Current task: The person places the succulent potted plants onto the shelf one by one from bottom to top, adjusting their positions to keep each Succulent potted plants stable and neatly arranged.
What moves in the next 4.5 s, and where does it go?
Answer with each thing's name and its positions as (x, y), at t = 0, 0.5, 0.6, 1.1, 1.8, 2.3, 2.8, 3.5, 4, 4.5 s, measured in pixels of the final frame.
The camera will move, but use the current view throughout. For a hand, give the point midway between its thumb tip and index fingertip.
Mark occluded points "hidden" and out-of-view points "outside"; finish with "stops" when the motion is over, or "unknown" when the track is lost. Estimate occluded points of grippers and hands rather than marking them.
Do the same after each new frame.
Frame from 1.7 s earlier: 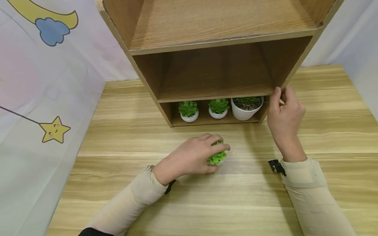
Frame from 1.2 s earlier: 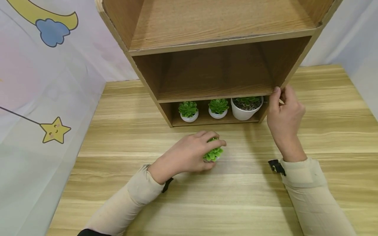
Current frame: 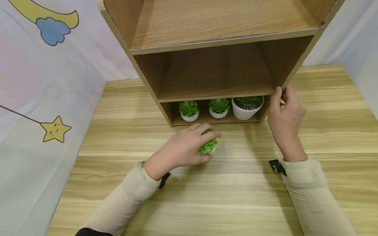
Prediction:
small green succulent in white pot: (208, 144) (206, 141) (205, 140) (202, 137) (200, 131) (198, 126) (198, 122) (194, 116) (191, 111) (191, 107)
left hand: (212, 145) (210, 143) (209, 142) (207, 138) (205, 132) (202, 127) (203, 124) (199, 116) (197, 111) (197, 108)

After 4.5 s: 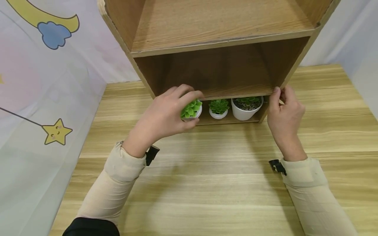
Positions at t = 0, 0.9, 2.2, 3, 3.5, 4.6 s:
small green succulent in white pot: (191, 108) (187, 100) (185, 87) (185, 82) stops
left hand: (196, 108) (192, 100) (189, 85) (190, 80) (190, 77) (192, 77)

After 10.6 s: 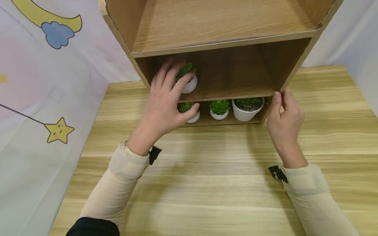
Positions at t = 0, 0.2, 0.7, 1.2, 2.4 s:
left hand: (193, 90) (191, 91) (191, 95) (189, 98) (189, 113)
right hand: (270, 94) (269, 92) (272, 91) (273, 94) (265, 105)

